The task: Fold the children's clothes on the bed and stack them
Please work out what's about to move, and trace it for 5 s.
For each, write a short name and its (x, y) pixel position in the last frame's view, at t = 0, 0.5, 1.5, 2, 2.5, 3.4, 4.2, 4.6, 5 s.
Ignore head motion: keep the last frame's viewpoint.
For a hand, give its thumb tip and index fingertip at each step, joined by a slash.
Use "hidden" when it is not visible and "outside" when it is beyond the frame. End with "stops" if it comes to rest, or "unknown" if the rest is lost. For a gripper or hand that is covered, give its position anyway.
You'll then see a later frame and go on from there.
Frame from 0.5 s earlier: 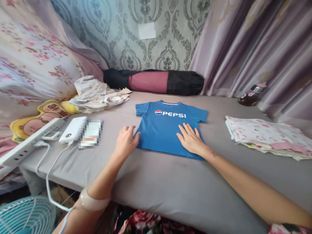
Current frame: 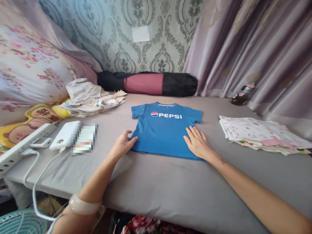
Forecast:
left hand: (137, 136)/(133, 132) (132, 142)/(134, 139) (143, 153)/(147, 143) (144, 157)/(151, 145) (145, 161)/(152, 148) (147, 155)/(148, 148) (199, 128)/(197, 126) (203, 123)/(198, 119) (201, 120)/(201, 117)
right hand: (185, 137)/(186, 129) (183, 135)/(184, 128) (147, 108)/(149, 106) (148, 105)/(153, 103) (167, 107)/(173, 105) (162, 140)/(162, 129) (197, 147)/(200, 146) (199, 149)/(201, 152) (197, 148)/(196, 146)

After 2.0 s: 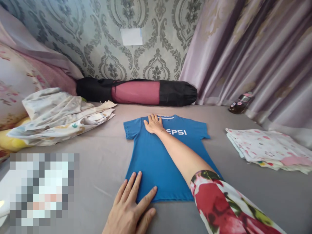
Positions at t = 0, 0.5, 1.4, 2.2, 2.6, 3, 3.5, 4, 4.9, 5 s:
left hand: (149, 207)/(158, 187) (152, 214)/(160, 192) (155, 208)/(153, 188) (212, 149)/(208, 145) (212, 139)/(204, 133) (207, 135)/(206, 131) (194, 122)/(194, 123) (178, 123)/(176, 123) (182, 124)/(183, 122) (182, 123)/(182, 120)
right hand: (144, 120)/(149, 115) (167, 121)/(173, 117) (171, 173)/(167, 153) (216, 177)/(216, 173) (218, 180)/(220, 183) (216, 179)/(213, 174) (216, 184)/(209, 169) (217, 195)/(206, 185) (214, 204)/(200, 179) (214, 207)/(201, 183)

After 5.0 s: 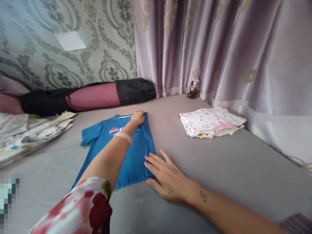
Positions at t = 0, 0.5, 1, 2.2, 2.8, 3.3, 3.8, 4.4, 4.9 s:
left hand: (144, 116)/(145, 114) (143, 114)/(145, 113) (152, 137)/(152, 128) (133, 121)/(131, 124) (138, 119)/(136, 119) (137, 122)/(140, 119) (137, 123)/(143, 120) (117, 151)/(116, 143) (117, 152)/(114, 144)
right hand: (148, 181)/(143, 165) (147, 175)/(147, 176) (149, 174)/(148, 158) (148, 180)/(141, 175) (147, 181)/(141, 174) unknown

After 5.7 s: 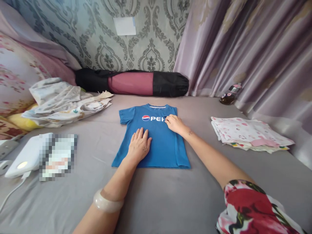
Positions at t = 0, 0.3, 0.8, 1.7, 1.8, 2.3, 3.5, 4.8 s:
left hand: (150, 138)/(147, 130) (150, 138)/(148, 131) (149, 138)/(144, 130) (146, 138)/(138, 130) (146, 138)/(138, 130) unknown
right hand: (166, 120)/(165, 121) (168, 119)/(166, 121) (165, 109)/(169, 106) (167, 109)/(173, 107) (167, 108)/(173, 107) (164, 114)/(168, 110) (168, 146)/(172, 136) (130, 113)/(128, 115)

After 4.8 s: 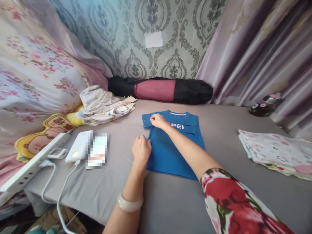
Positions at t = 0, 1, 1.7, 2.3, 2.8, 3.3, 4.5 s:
blue Pepsi T-shirt: (174, 142) (176, 141) (178, 143) (178, 142) (179, 142) (181, 144) (178, 142)
left hand: (148, 140)/(145, 140) (157, 147)/(156, 147) (160, 143)/(162, 140) (158, 145)/(158, 146) (159, 151)/(165, 143) (175, 152)/(164, 138) (142, 136)/(144, 131)
right hand: (152, 119)/(150, 121) (162, 114)/(160, 111) (171, 121)/(174, 120) (165, 112)/(163, 112) (162, 112)/(161, 112) (163, 111)/(161, 110) (154, 125)/(159, 118)

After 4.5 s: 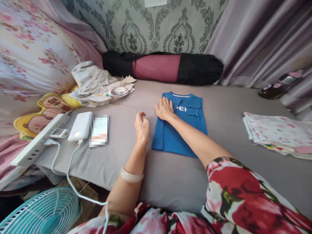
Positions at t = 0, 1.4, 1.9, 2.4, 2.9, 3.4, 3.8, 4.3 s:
left hand: (143, 117)/(146, 113) (149, 119)/(152, 115) (160, 122)/(164, 119) (162, 123)/(166, 120) (161, 122)/(165, 120) (162, 122)/(166, 120) (172, 131)/(166, 121) (173, 132)/(165, 121)
right hand: (155, 106)/(160, 100) (161, 125)/(156, 120) (181, 101)/(180, 100) (178, 101)/(177, 99) (167, 103)/(164, 101) (163, 98)/(163, 98) (158, 100)/(163, 95) (157, 102)/(162, 97)

